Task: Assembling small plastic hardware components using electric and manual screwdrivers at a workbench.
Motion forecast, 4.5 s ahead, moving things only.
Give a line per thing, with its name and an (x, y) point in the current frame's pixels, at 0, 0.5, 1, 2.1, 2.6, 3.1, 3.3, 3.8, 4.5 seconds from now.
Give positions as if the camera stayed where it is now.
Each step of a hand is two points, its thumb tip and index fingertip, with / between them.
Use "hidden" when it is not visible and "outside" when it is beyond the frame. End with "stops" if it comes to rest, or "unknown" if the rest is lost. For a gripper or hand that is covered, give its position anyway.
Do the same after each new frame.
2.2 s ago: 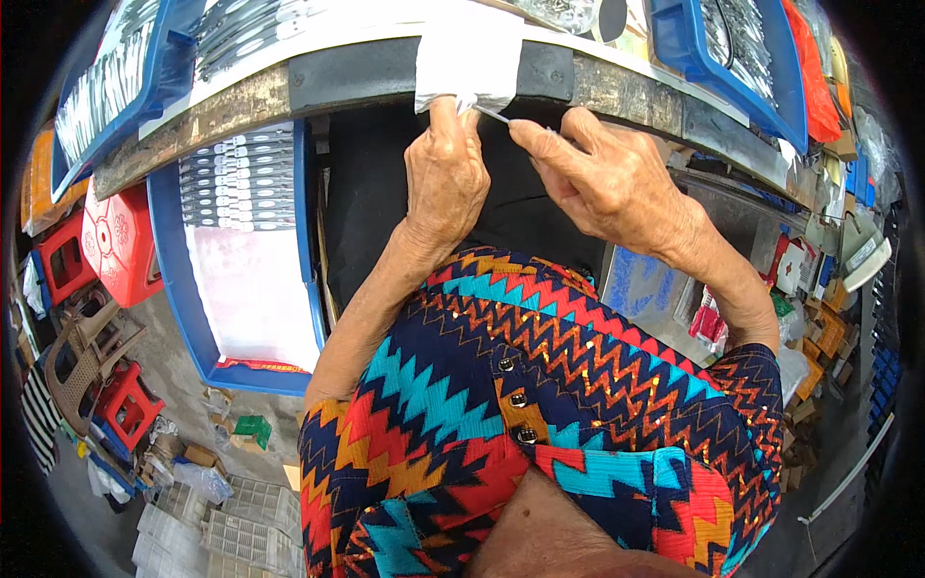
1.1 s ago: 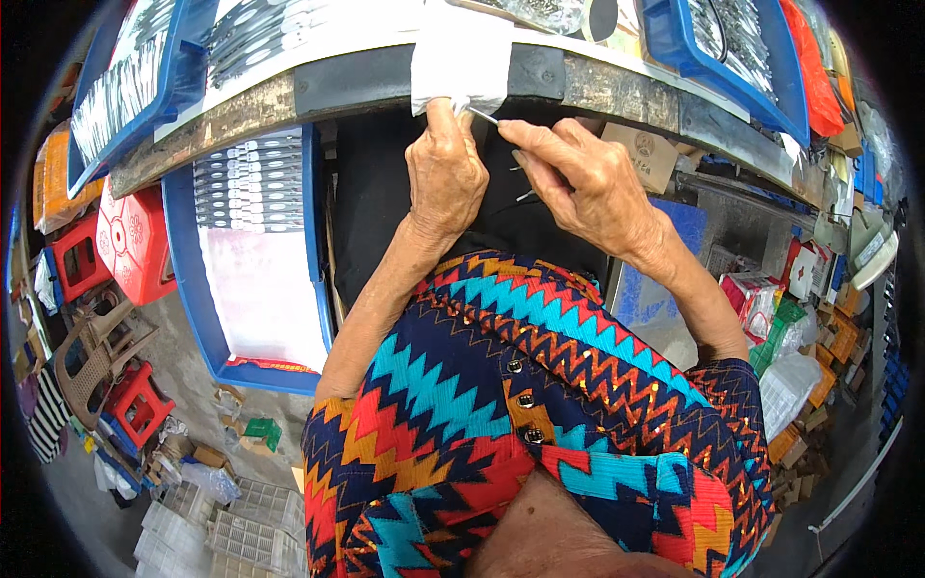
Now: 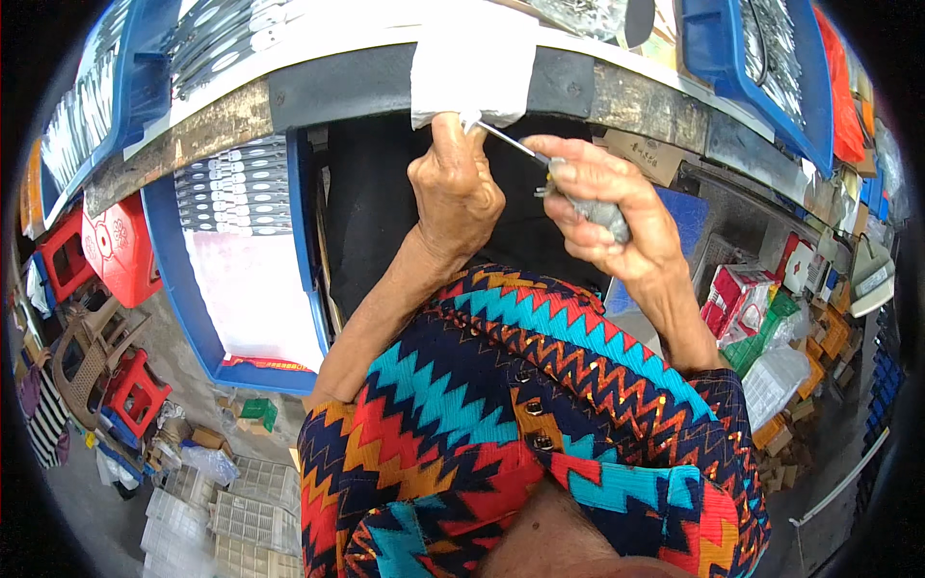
manual screwdriver with gray and yellow handle: (564, 175) (540, 161) (546, 169) (543, 162) (545, 158) (536, 153) (546, 169) stops
silver drawing compass with white head: (468, 127) (461, 118) (462, 124) (458, 111) (464, 109) (465, 114) (470, 112) (468, 114) (476, 118)
right hand: (568, 173)/(529, 147) (540, 173)/(534, 145) (546, 171)/(527, 154) (535, 183)/(520, 147) (561, 186)/(535, 152) (563, 190)/(526, 148) (547, 191)/(517, 149) (543, 186)/(527, 142) (540, 180)/(526, 151)

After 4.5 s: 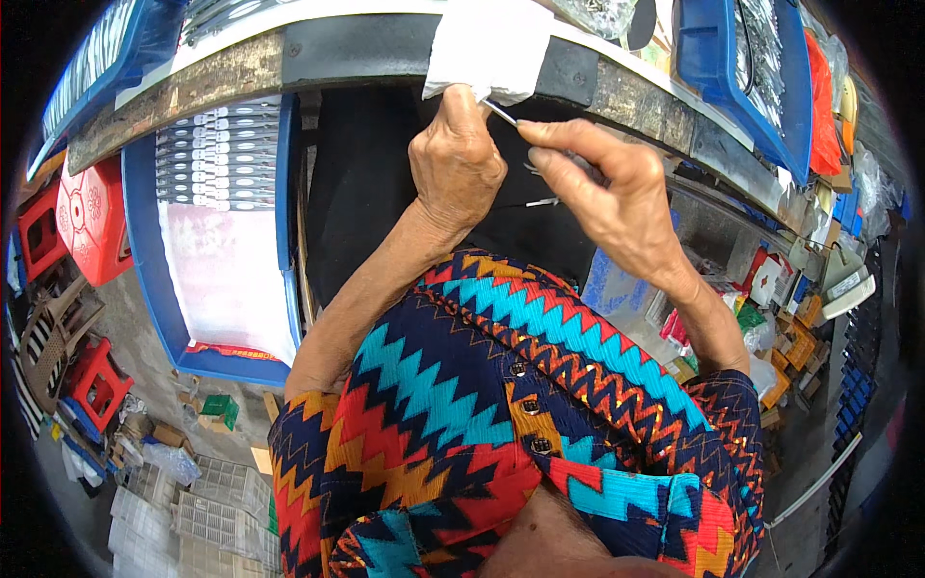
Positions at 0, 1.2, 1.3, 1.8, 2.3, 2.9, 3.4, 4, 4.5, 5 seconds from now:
manual screwdriver with gray and yellow handle: (549, 146) (550, 155) (547, 151) (551, 155) (537, 150) (544, 151) (542, 150) (521, 168) (479, 157) (472, 169)
silver drawing compass with white head: (480, 100) (471, 90) (468, 92) (463, 87) (461, 85) (458, 91) (452, 87) (414, 173) (424, 170) (423, 175)
left hand: (481, 103)/(473, 101) (476, 99)/(466, 94) (474, 101)/(464, 96) (467, 93)/(460, 91) (464, 90)/(456, 91) (462, 99)/(458, 98) (459, 93)/(452, 88) (416, 140)/(442, 129) (412, 131)/(426, 116) (432, 180)/(425, 153)
right hand: (543, 158)/(531, 130) (538, 161)/(535, 123) (537, 164)/(523, 137) (563, 146)/(525, 121) (534, 161)/(526, 127) (544, 171)/(517, 125) (544, 164)/(516, 123) (488, 196)/(491, 178) (440, 184)/(453, 169) (446, 188)/(453, 167)

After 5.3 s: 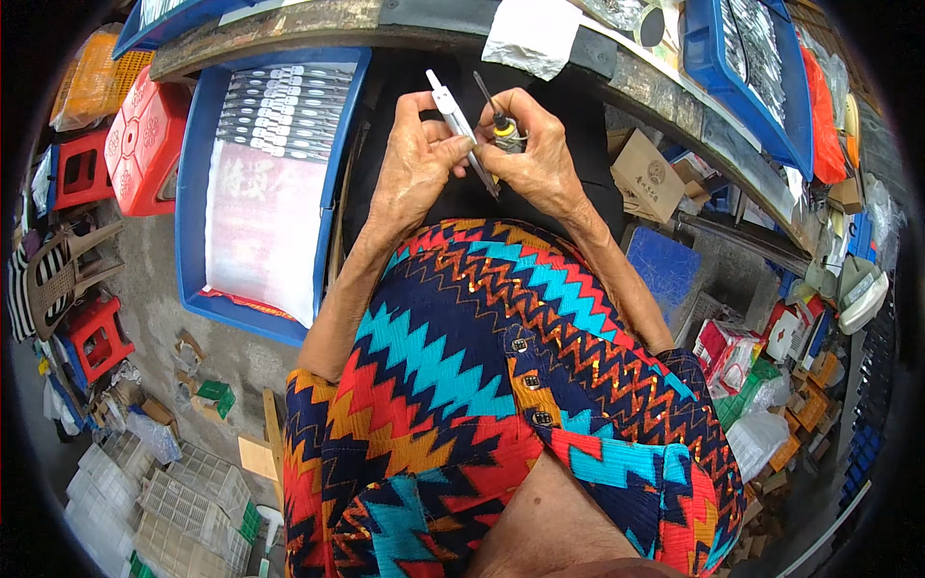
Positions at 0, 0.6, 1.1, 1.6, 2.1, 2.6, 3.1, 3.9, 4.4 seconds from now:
manual screwdriver with gray and yellow handle: (506, 130) (491, 137) (479, 138) (458, 137) (493, 152) stops
silver drawing compass with white head: (462, 133) (445, 149) (428, 148) (326, 162) (252, 177) (243, 174) (245, 153) stops
left hand: (471, 137)/(451, 107) (453, 151)/(415, 109) (449, 149)/(423, 108) (308, 139)/(322, 133) (229, 201)/(237, 193) (257, 184)/(255, 175) (261, 151)/(252, 155) stops
right hand: (481, 141)/(489, 125) (469, 159)/(476, 138) (463, 157)/(466, 140) (440, 157)/(447, 151) (478, 164)/(479, 160) (476, 164)/(480, 158) unknown

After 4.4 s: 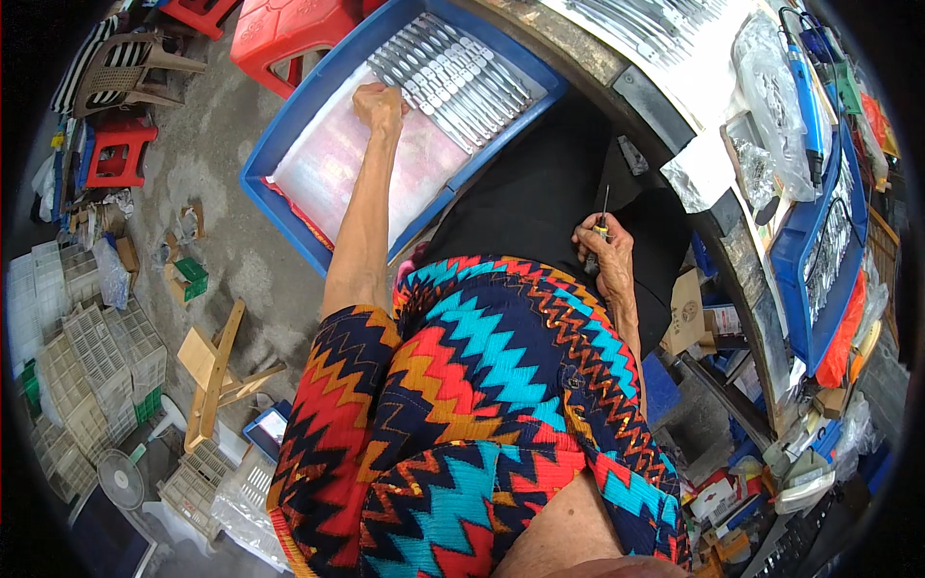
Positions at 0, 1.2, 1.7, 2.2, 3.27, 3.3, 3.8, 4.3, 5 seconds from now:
manual screwdriver with gray and yellow handle: (600, 230) (600, 228) (586, 259) (578, 269) (543, 273) (544, 269) (576, 277) (565, 287) (561, 287)
left hand: (396, 91)/(389, 88) (403, 95)/(382, 80) (398, 114)/(389, 101) (448, 118)/(450, 103) (647, 35)/(662, 32) (651, 31)/(668, 28) (658, 24)/(673, 17) (660, 29)/(669, 21) (657, 4)/outside
right hand: (584, 231)/(585, 229) (583, 231)/(585, 228) (586, 270)/(583, 259) (576, 288)/(572, 269) (556, 277)/(558, 266) (558, 274)/(559, 263) (578, 287)/(576, 270) (571, 297)/(556, 286) (570, 291)/(570, 280)

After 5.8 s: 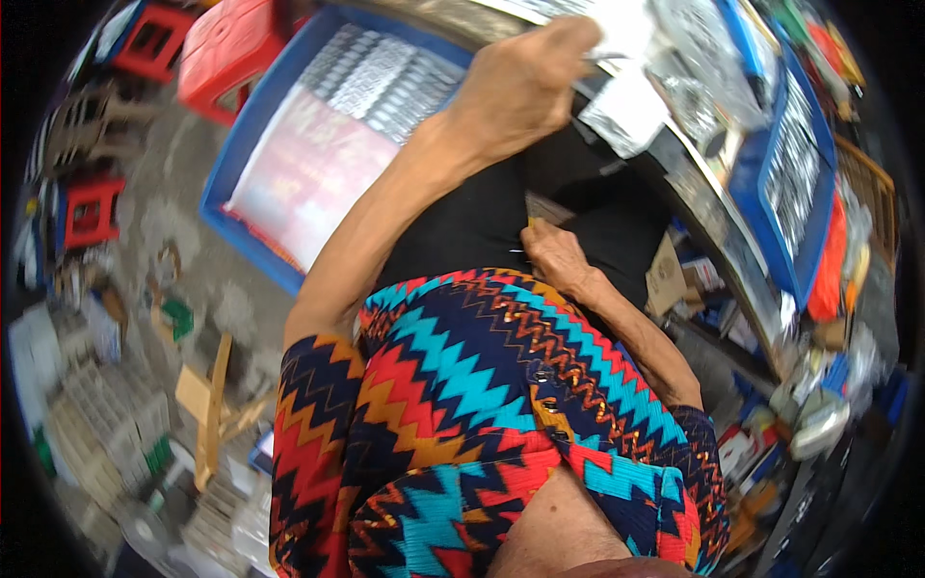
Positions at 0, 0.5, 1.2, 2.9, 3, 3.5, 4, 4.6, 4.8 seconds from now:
manual screwdriver with gray and yellow handle: (528, 253) (568, 246) (624, 233) (636, 191) stops
silver drawing compass with white head: (590, 58) (591, 126) (598, 137) (597, 142) stops
left hand: (576, 71)/(587, 49) (608, 140)/(599, 136) (607, 142)/(605, 148) (600, 145)/(597, 140) (600, 146)/(597, 138) (593, 147)/(593, 135) (598, 141)/(592, 139) (600, 146)/(596, 132) (591, 151)/(595, 136)
right hand: (536, 255)/(534, 243) (573, 252)/(576, 236) (613, 239)/(615, 217) (626, 213)/(635, 171) (621, 218)/(628, 173) (640, 190)/(626, 174) (625, 201)/(635, 174) (630, 197)/(629, 180) (639, 192)/(627, 180)

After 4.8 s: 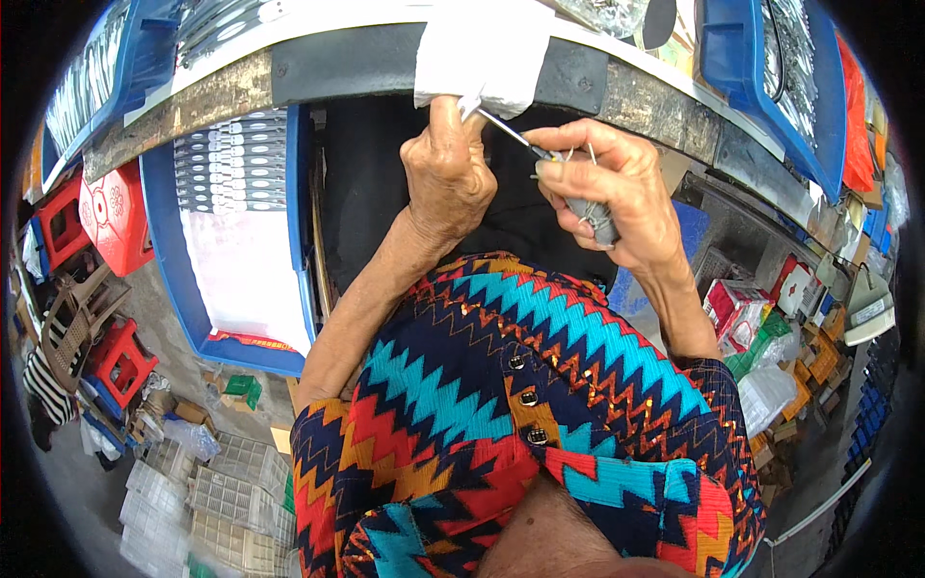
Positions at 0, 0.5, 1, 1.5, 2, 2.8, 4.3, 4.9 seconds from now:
manual screwdriver with gray and yellow handle: (552, 165) (550, 162) (541, 157) (542, 156) (548, 146) (546, 168) stops
silver drawing compass with white head: (468, 111) (461, 97) (459, 94) (462, 95) (467, 93) (467, 96) (465, 103) (455, 91)
left hand: (473, 118)/(466, 98) (467, 99)/(460, 90) (468, 94)/(460, 102) (469, 96)/(459, 103) (476, 105)/(462, 95) (473, 107)/(463, 104) (468, 107)/(460, 98) (459, 101)/(450, 85)
right hand: (552, 170)/(533, 148) (539, 177)/(527, 140) (527, 173)/(518, 138) (530, 174)/(523, 133) (554, 173)/(531, 133) (555, 161)/(520, 137) (555, 169)/(525, 140) (542, 175)/(523, 141)

